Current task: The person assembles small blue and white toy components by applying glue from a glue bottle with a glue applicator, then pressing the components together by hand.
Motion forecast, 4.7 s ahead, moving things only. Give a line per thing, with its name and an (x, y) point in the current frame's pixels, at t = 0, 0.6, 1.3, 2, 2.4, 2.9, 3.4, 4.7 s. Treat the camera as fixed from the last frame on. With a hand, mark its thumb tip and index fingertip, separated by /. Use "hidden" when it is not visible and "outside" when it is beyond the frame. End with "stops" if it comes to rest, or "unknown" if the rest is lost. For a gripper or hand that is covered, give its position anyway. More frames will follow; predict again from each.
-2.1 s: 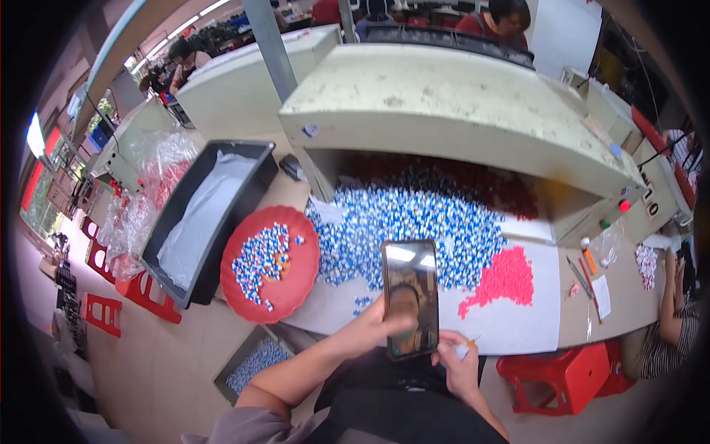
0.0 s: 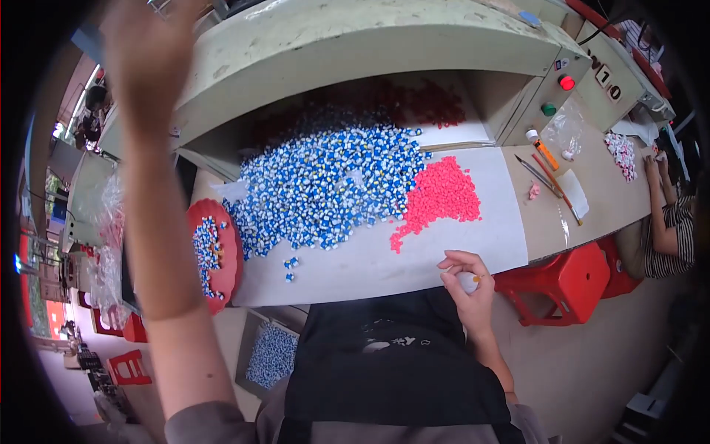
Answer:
glue bottle with orange needle tip: (468, 282) (406, 290) (376, 285) (392, 280) (384, 288) (381, 289) (388, 286) (395, 259)
right hand: (443, 274)/(447, 254) (400, 294)/(402, 279) (372, 292)/(375, 275) (383, 289)/(399, 273) (377, 297)/(394, 281) (372, 298)/(388, 284) (380, 294)/(394, 282) (378, 259)/(378, 257)

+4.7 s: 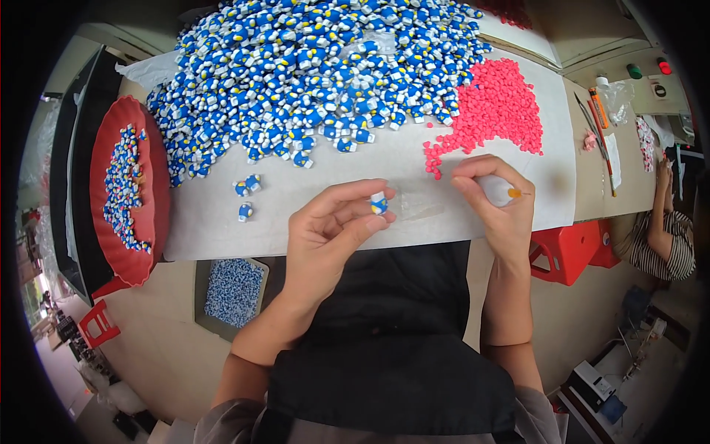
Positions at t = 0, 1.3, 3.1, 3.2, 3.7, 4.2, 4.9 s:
glue bottle with orange needle tip: (498, 191) (439, 263) (537, 180) (510, 193) (505, 208) (518, 377) (495, 250)
blue and white toy figure: (378, 203) (403, 228) hidden (242, 199) hidden hidden (263, 196)
blue and white toy figure: hidden hidden hidden hidden (278, 157) (245, 343) (395, 212)
tiny pink plastic piece: (454, 178) (404, 223) hidden hidden hidden hidden (260, 194)
pile of small pink pieces: (496, 110) (496, 110) (495, 107) (494, 109) (481, 116) stops
left hand: (376, 223)/(377, 184) (378, 242)/(392, 210) (261, 224)/(256, 213) (264, 233)/(250, 222) (274, 179)/(281, 167) (245, 353)/(248, 345) (388, 228)/(397, 195)
right hand: (455, 183)/(460, 179) (383, 252)/(397, 221) (518, 165)/(521, 138) (487, 175)/(490, 149) (475, 190)/(478, 168) (488, 347)/(510, 326) (474, 264)/(491, 225)

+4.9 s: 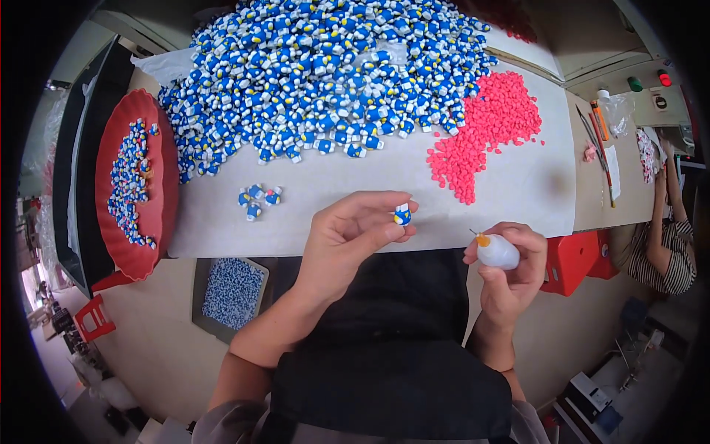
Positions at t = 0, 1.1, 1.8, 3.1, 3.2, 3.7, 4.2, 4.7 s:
glue bottle with orange needle tip: (497, 251) (477, 259) (505, 217) (471, 242) (461, 244) (443, 241) (432, 274) (421, 282)
blue and white toy figure: (403, 214) (403, 218) (386, 209) (407, 227) (408, 227) (409, 232) (415, 237) (410, 240)
tiny pink plastic piece: hidden hidden (477, 202) (421, 230) (412, 233) (395, 235) (399, 238) (386, 243)
left hand: (396, 229)/(405, 198) (397, 231)/(403, 201) (400, 219)/(402, 185) (389, 240)/(398, 208) (388, 240)/(397, 209) (382, 243)/(391, 214) (387, 250)/(400, 221) (374, 255)/(389, 233)
right hand: (477, 265)/(494, 227) (451, 270)/(483, 247) (486, 205)/(492, 196) (421, 237)/(425, 227) (411, 241)/(418, 232) (395, 243)/(401, 229) (393, 249)/(405, 230) (381, 257)/(393, 235)

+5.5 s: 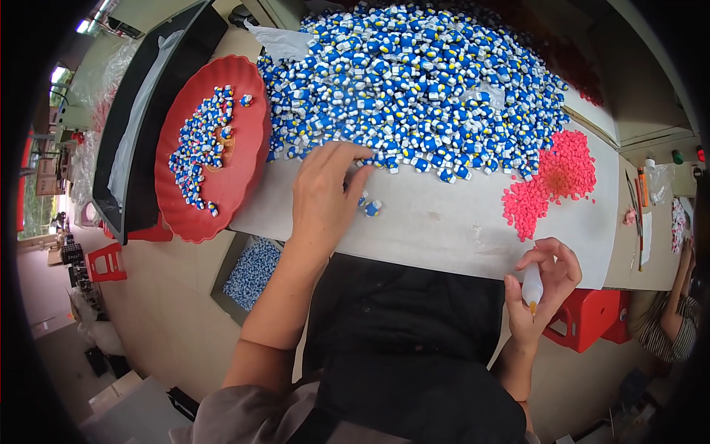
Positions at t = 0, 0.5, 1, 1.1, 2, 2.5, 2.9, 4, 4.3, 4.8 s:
glue bottle with orange needle tip: (532, 286) (589, 267) (588, 252) (577, 253) (559, 268) (550, 267) (581, 254) (568, 244) (563, 241) (563, 248)
blue and white toy figure: hidden (398, 143) (529, 205) (519, 209) (504, 223) stops
left hand: (364, 172)/(364, 155) (393, 162)/(402, 131) (518, 206)/(527, 192) (509, 207)/(519, 196) (500, 233)/(510, 210) (501, 235)/(511, 214) (508, 232)/(515, 210) (507, 234)/(514, 211) stops
right hand: (511, 277)/(561, 246) (574, 277)/(596, 250) (580, 265)/(590, 227) (569, 264)/(580, 229) (548, 279)/(572, 264) (533, 277)/(563, 264) (571, 257)/(591, 247) (556, 237)/(563, 230) (554, 236)/(559, 228) (540, 233)/(549, 230)

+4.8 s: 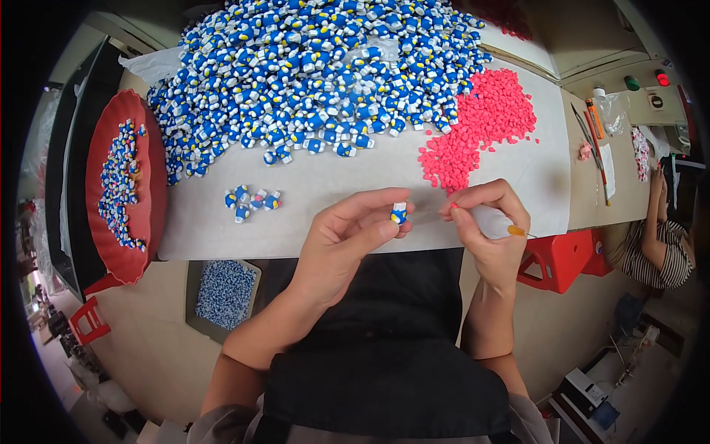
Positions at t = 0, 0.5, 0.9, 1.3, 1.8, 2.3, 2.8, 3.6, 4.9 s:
glue bottle with orange needle tip: (493, 223) (462, 234) (457, 231) (448, 243) (428, 277) (402, 260) (488, 254) (485, 260) (439, 284)
blue and white toy figure: (398, 213) (405, 223) (403, 217) (399, 210) (393, 190) (397, 188) (402, 214) (416, 237) (411, 247)
tiny pink plastic piece: (454, 205) (412, 228) (410, 223) (407, 213) (416, 221) (426, 229) (437, 238) (435, 253) (405, 250)
left hand: (393, 227)/(403, 194) (397, 238)/(408, 203) (397, 232)/(405, 198) (389, 226)/(395, 193) (372, 199)/(386, 171) (374, 200)/(397, 169) (390, 232)/(398, 192) (402, 256)/(412, 219) (385, 256)/(406, 228)
right hand: (455, 210)/(466, 203) (417, 234)/(422, 223) (414, 229)/(420, 218) (416, 218)/(421, 208) (397, 242)/(405, 232) (384, 237)/(382, 222) (435, 240)/(440, 223) (427, 259)/(443, 247) (389, 273)/(405, 242)

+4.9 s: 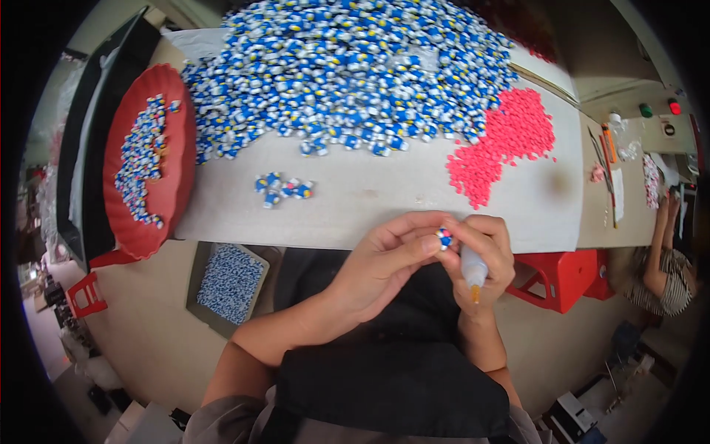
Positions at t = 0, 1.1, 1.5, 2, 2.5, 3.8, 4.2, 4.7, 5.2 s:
glue bottle with orange needle tip: (474, 266) (495, 249) (557, 263) (535, 280) (520, 283) (514, 230) (510, 220) (502, 239) (499, 240)
blue and white toy figure: (444, 238) (356, 196) (326, 183) stops
blue and white toy figure: hidden (368, 188) (438, 204) (458, 219) (456, 218) (429, 213) (455, 209) (457, 224) (453, 231)
tiny pink plastic piece: hidden hidden hidden hidden hidden (486, 211) (478, 216) (463, 233) (457, 234)
left hand: (429, 237)/(447, 215) (367, 201)/(374, 172) (429, 210)/(445, 185) (446, 223)/(461, 200) (446, 224)/(460, 202) (416, 216)/(431, 194) (447, 212)/(455, 192) (447, 230)/(461, 209) (444, 238)/(459, 217)
right hand: (428, 255)/(448, 226) (485, 269)/(500, 224) (553, 278)/(565, 245) (508, 304)/(548, 272) (485, 306)/(532, 276) (485, 216)/(492, 210) (480, 222)/(487, 214) (464, 238)/(471, 228) (459, 241)/(466, 229)

